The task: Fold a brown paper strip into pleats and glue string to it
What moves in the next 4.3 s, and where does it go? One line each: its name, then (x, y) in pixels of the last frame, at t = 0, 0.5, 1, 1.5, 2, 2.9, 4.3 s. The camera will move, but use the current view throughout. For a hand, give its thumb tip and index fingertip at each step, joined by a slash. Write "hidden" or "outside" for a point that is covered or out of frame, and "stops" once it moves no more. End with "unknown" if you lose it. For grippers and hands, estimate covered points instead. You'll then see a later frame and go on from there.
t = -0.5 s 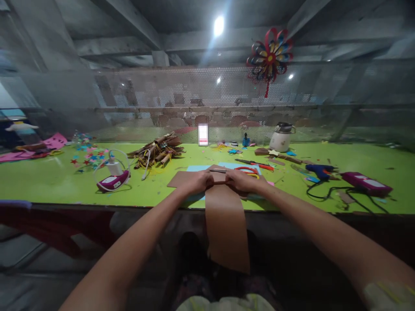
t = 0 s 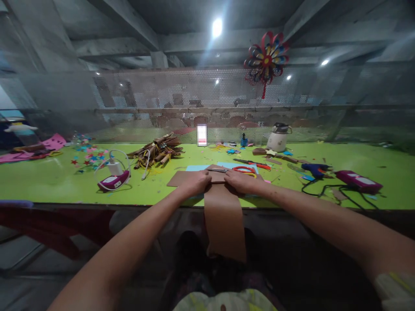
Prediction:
long brown paper strip: (224, 219) (225, 221) (229, 225) (220, 221) (222, 220) (221, 219) (215, 233)
left hand: (208, 183)/(208, 186) (206, 186)/(208, 188) (219, 179)/(212, 184) (220, 183)/(211, 188) (215, 192)/(210, 192) (208, 190)/(204, 192) (208, 182)/(206, 186)
right hand: (230, 182)/(227, 184) (229, 183)/(227, 184) (231, 182)/(230, 183) (223, 186)/(225, 188) (226, 191)/(229, 193) (237, 195)/(235, 196) unknown

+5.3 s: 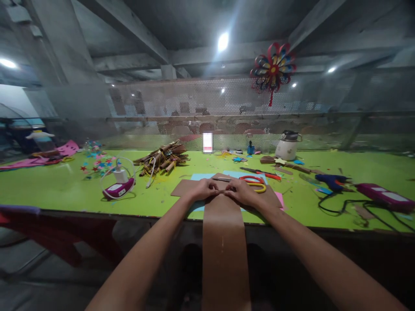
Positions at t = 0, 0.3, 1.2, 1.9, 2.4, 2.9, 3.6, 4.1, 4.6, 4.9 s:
long brown paper strip: (224, 244) (226, 248) (225, 246) (224, 250) (225, 235) (223, 230) (218, 223) (227, 225) (226, 247) (222, 261)
left hand: (220, 193)/(217, 194) (221, 192)/(216, 194) (214, 193)/(214, 193) (210, 192)/(212, 194) (210, 193)/(216, 194) (215, 191)/(209, 196) (220, 187)/(208, 191) (219, 188)/(212, 194) (221, 191)/(214, 197) (222, 193)/(215, 197)
right hand: (225, 191)/(226, 194) (225, 192)/(227, 193) (228, 192)/(228, 194) (232, 193)/(231, 193) (229, 197)/(229, 197) (230, 197)/(227, 197) (234, 192)/(232, 194) (235, 181)/(230, 185) (233, 191)/(234, 196) (231, 194)/(234, 198)

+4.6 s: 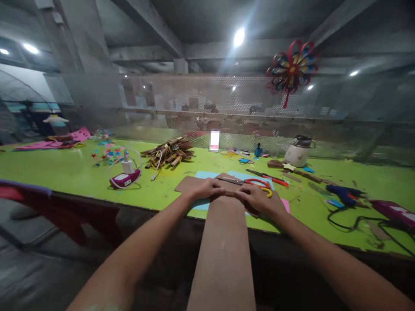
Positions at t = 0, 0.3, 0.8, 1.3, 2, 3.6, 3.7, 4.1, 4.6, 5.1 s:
long brown paper strip: (225, 246) (220, 259) (225, 234) (226, 246) (228, 243) (231, 241) (231, 241) (231, 242) (232, 241) (232, 233)
left hand: (225, 190)/(217, 194) (226, 191)/(218, 195) (223, 194)/(221, 194) (222, 196)/(223, 195) (222, 195)/(221, 195) (217, 194)/(217, 196) (217, 195)/(218, 196) (216, 197)/(215, 201) (217, 194)/(218, 196) (220, 189)/(223, 188)
right hand: (237, 191)/(238, 196) (235, 194)/(237, 198) (233, 194)/(235, 197) (225, 195)/(225, 197) (234, 195)/(237, 198) (245, 197)/(243, 200) (245, 197)/(243, 200) (245, 198)/(242, 201) (243, 193)/(241, 196) (243, 187)/(240, 187)

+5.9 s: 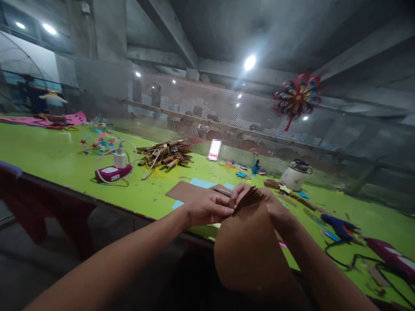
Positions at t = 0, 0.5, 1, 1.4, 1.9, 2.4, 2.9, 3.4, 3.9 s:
long brown paper strip: (250, 246) (231, 248) (218, 268) (219, 266) (224, 268) (227, 268) (226, 268) (225, 268) (221, 260)
left hand: (233, 215)/(238, 213) (228, 203)/(228, 207) (224, 209)/(221, 212) (225, 209)/(221, 210) (217, 213)/(217, 214) (214, 209)/(213, 211) (215, 208)/(216, 210) (224, 201)/(219, 206) (230, 204)/(227, 210)
right hand: (245, 209)/(240, 209) (232, 218)/(235, 223) (229, 210)/(228, 214) (229, 211)/(229, 212) (235, 212)/(235, 215) (242, 217)/(241, 217) (242, 219)/(241, 220) (244, 216)/(240, 216) (244, 209)/(239, 205)

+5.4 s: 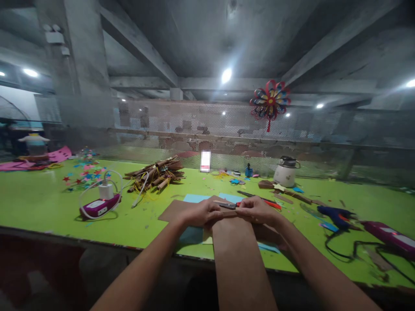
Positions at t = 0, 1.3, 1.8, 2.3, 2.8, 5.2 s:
long brown paper strip: (239, 259) (235, 243) (222, 291) (233, 287) (231, 289) (231, 280)
left hand: (225, 215)/(217, 223) (226, 212)/(226, 217) (218, 223)/(216, 225) (223, 222)/(220, 224) (222, 223)/(219, 225) (227, 221)/(219, 228)
right hand: (238, 211)/(244, 216) (234, 216)/(230, 219) (226, 223)/(229, 227) (230, 222)/(231, 224) stops

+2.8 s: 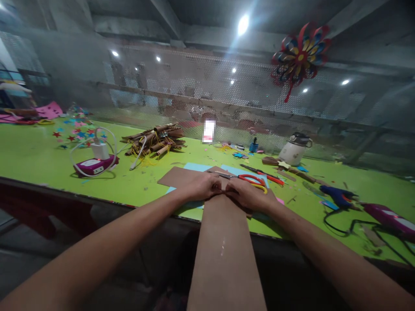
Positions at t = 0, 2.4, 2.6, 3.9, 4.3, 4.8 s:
long brown paper strip: (224, 247) (226, 242) (231, 246) (217, 232) (235, 227) (259, 234)
left hand: (220, 191)/(218, 194) (228, 191)/(217, 196) (229, 191)/(220, 197) (215, 186)/(209, 191) (224, 179)/(223, 183) (229, 175)/(230, 182)
right hand: (228, 190)/(230, 194) (230, 191)/(231, 196) (231, 192)/(235, 195) (236, 193)/(237, 195) (241, 187)/(231, 176) (242, 181)/(236, 186)

